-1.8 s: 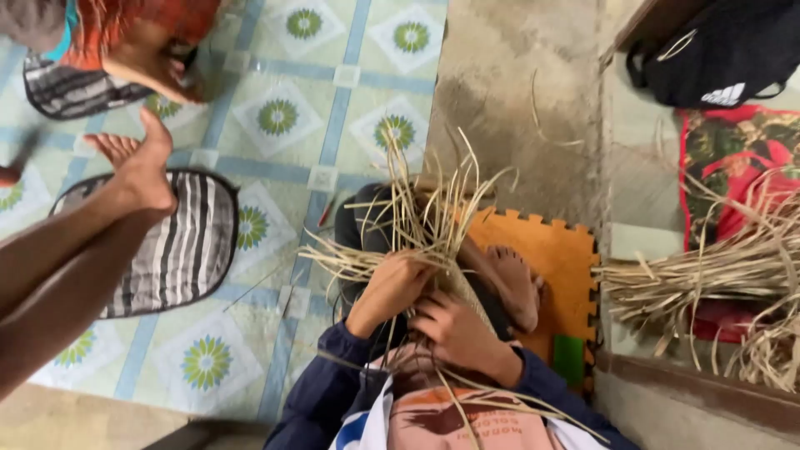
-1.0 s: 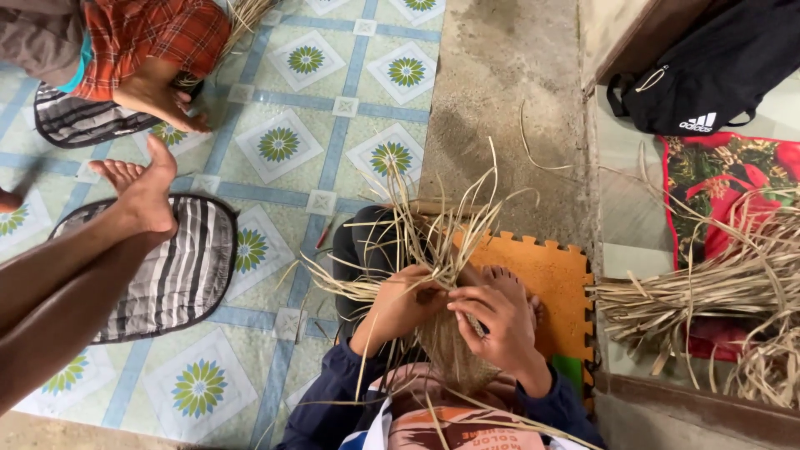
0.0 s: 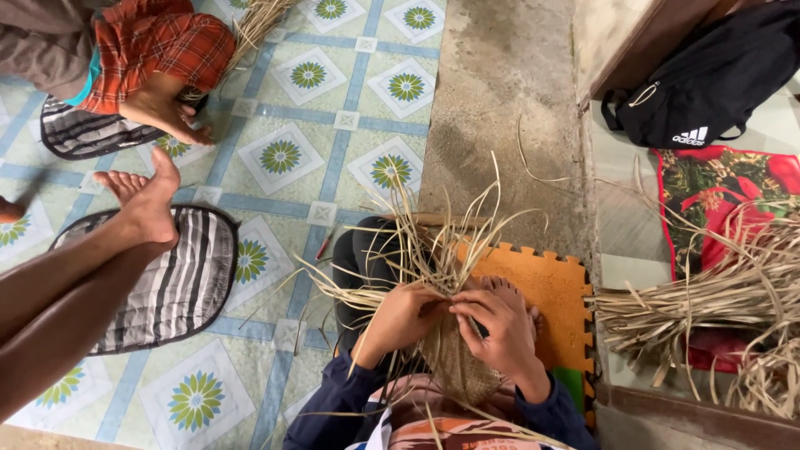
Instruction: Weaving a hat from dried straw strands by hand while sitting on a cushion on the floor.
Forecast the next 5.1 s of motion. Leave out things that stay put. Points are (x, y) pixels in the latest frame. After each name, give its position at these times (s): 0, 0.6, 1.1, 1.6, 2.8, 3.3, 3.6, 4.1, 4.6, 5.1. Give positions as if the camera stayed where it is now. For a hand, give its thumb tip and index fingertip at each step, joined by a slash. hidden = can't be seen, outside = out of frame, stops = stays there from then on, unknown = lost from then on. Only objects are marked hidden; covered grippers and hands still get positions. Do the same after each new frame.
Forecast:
partly woven straw hat: (450, 337) (458, 338) (456, 328) (446, 332) (442, 334) (453, 341) (451, 338) (441, 344) (438, 347) (432, 341)
left hand: (445, 307)/(451, 301) (446, 309)/(453, 306) (445, 309)/(445, 299) (437, 296)/(438, 295) (440, 303)/(427, 294) (453, 299)/(443, 298) (464, 296)/(449, 285) (447, 311)/(436, 297) (441, 317)/(437, 304) (426, 310)/(413, 288)
right hand: (458, 317)/(451, 308) (466, 308)/(466, 296) (457, 298)/(463, 293) (447, 304)/(449, 297) (445, 323)/(445, 327) (451, 316)/(455, 310) (463, 321)/(464, 307) (450, 312)/(451, 306) (460, 301)/(460, 298) (454, 307)/(456, 304)

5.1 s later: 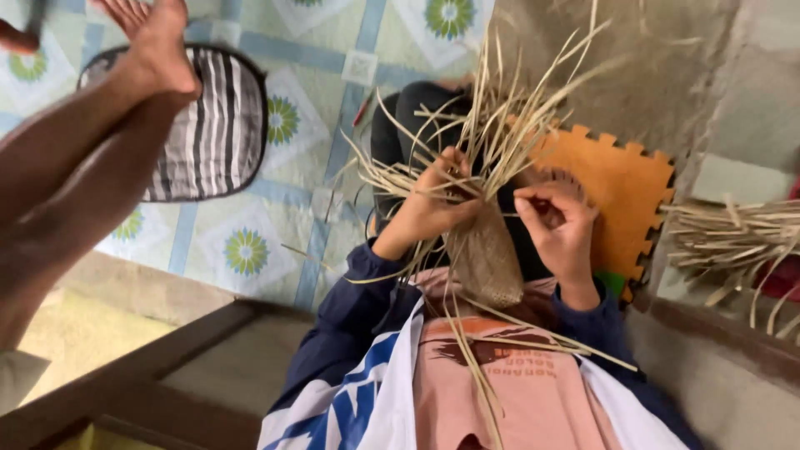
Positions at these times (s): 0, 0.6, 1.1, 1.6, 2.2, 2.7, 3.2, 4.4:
left hand: (482, 202)/(470, 174) (482, 205)/(470, 183) (486, 205)/(476, 182) (483, 202)/(472, 180) (493, 203)/(495, 196) (491, 194)/(468, 192) (496, 186)/(467, 177) (482, 199)/(484, 191)
right hand: (516, 202)/(520, 198) (494, 206)/(496, 200) (500, 200)/(495, 207) (491, 204)/(486, 208) (509, 196)/(530, 161) (492, 220)/(491, 201) (485, 254)/(507, 211) (496, 190)/(500, 187)

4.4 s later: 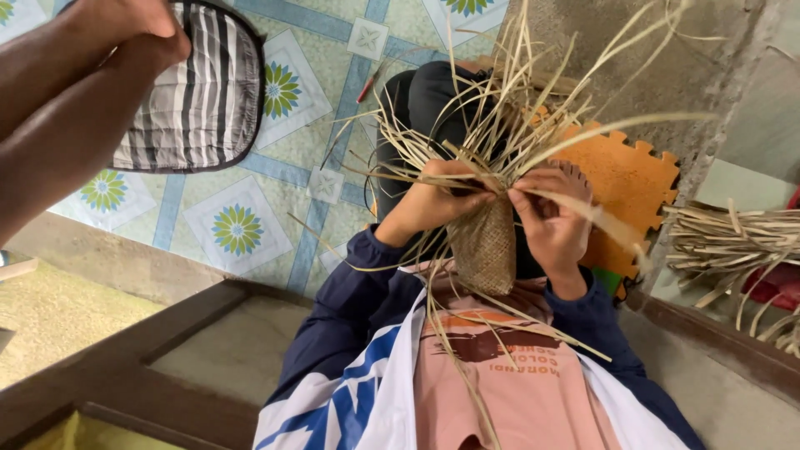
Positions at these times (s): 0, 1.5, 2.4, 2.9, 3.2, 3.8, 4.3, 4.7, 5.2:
partly woven straw hat: (482, 231) (489, 225) (499, 217) (488, 212) (489, 207) (490, 203) (505, 131) (505, 121) (454, 105)
left hand: (498, 196)/(500, 188) (507, 179)/(505, 176) (514, 168)/(496, 187) (522, 163)/(491, 179) (516, 145)/(481, 175) (530, 157)/(484, 98) (487, 181)/(455, 128) (515, 206)/(451, 98) (495, 169)/(410, 88)
right hand: (511, 186)/(515, 184) (479, 211)/(506, 174) (503, 210)/(514, 183) (474, 223)/(476, 213) (478, 223)/(486, 206) (462, 220)/(485, 153) (472, 164)/(529, 128) (469, 169)/(532, 100) (426, 242)/(449, 172)

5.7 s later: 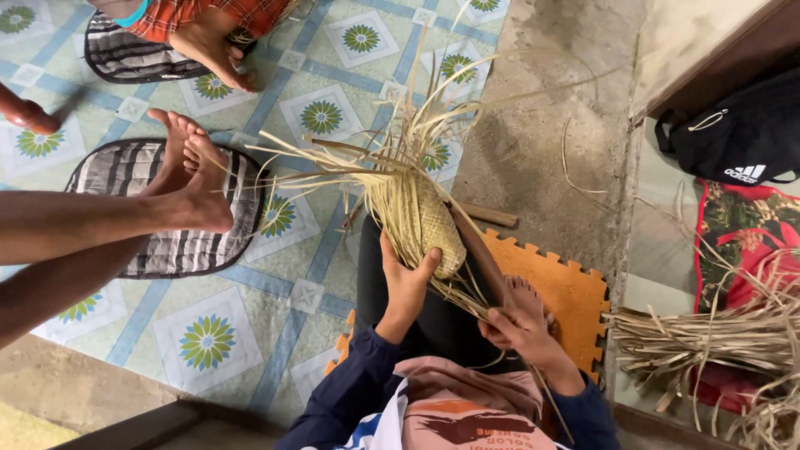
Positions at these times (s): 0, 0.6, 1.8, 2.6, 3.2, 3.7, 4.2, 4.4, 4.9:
partly woven straw hat: (415, 219) (413, 219) (479, 231) (467, 282) (463, 288) (465, 289) stops
left hand: (434, 249)/(392, 216) (429, 249)/(382, 232) (530, 376)/(509, 374) (455, 270)/(450, 261) (454, 261)/(443, 269) (460, 274)/(455, 274) (414, 233)/(394, 201) (429, 263)/(376, 216) (458, 272)/(443, 272)
right hand: (489, 311)/(484, 338) (563, 309)/(560, 331) (491, 268)/(505, 216) (462, 324)/(489, 274) (451, 357)/(464, 296) (466, 335)/(474, 307) (472, 280)/(472, 276) stops

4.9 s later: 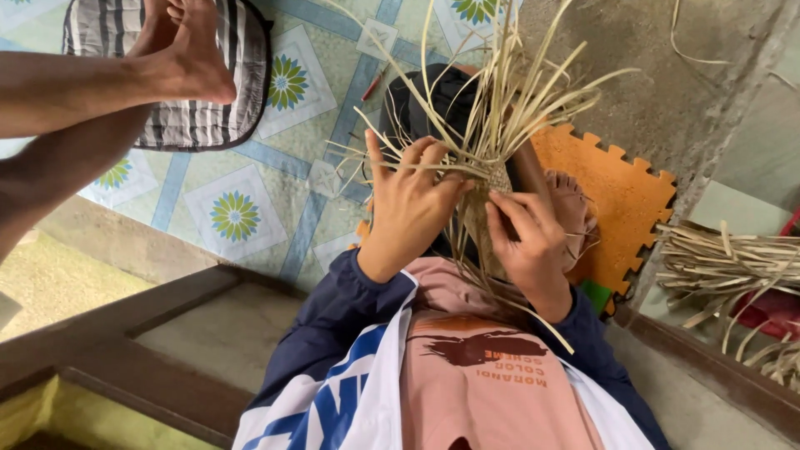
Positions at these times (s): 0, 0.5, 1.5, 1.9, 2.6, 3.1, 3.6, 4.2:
partly woven straw hat: (485, 210) (488, 217) (484, 221) (495, 221) (482, 238) (485, 237) stops
left hand: (477, 182)/(458, 181) (479, 188)/(472, 186) (481, 190)/(484, 184) (477, 181)/(485, 174) (490, 202)/(487, 208) (491, 200)/(485, 195) (495, 201)/(494, 196) (498, 204)/(496, 193)
right hand: (489, 200)/(488, 188) (499, 197)/(494, 182) (482, 182)/(479, 175) (494, 192)/(492, 182) (490, 207)/(496, 202) (502, 199)/(502, 190) (501, 204)/(503, 198) (493, 199)/(520, 189)

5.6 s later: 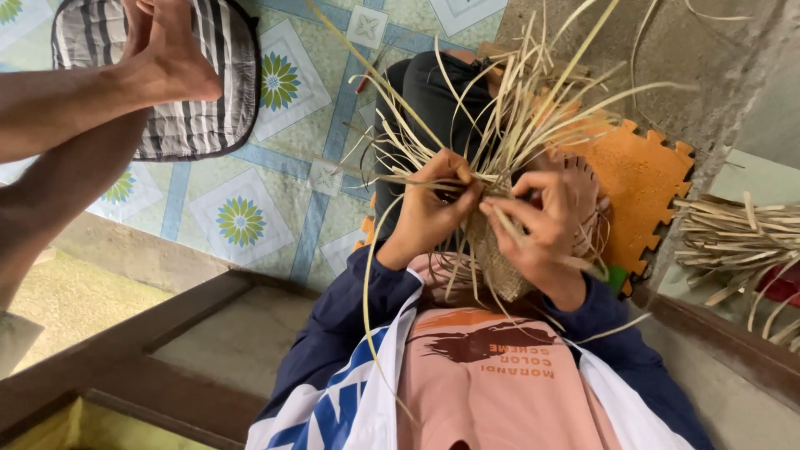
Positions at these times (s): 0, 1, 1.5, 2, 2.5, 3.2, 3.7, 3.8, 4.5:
partly woven straw hat: (494, 231) (493, 227) (513, 226) (494, 231) (483, 235) (492, 239) (499, 234) stops
left hand: (480, 183)/(472, 181) (480, 194)/(472, 175) (515, 172)/(508, 180) (484, 195)/(488, 177) (487, 197)/(478, 175) (492, 199)/(484, 207) (500, 194)/(507, 183) (500, 197)/(510, 182) (489, 196)/(492, 188)
right hand: (486, 199)/(492, 205) (498, 168)/(504, 170) (512, 248)/(581, 163) (496, 187)/(503, 171) (481, 220)/(481, 216) (505, 195)/(503, 185) (510, 201)/(508, 183) (509, 194)/(510, 184) (497, 179)/(515, 179)

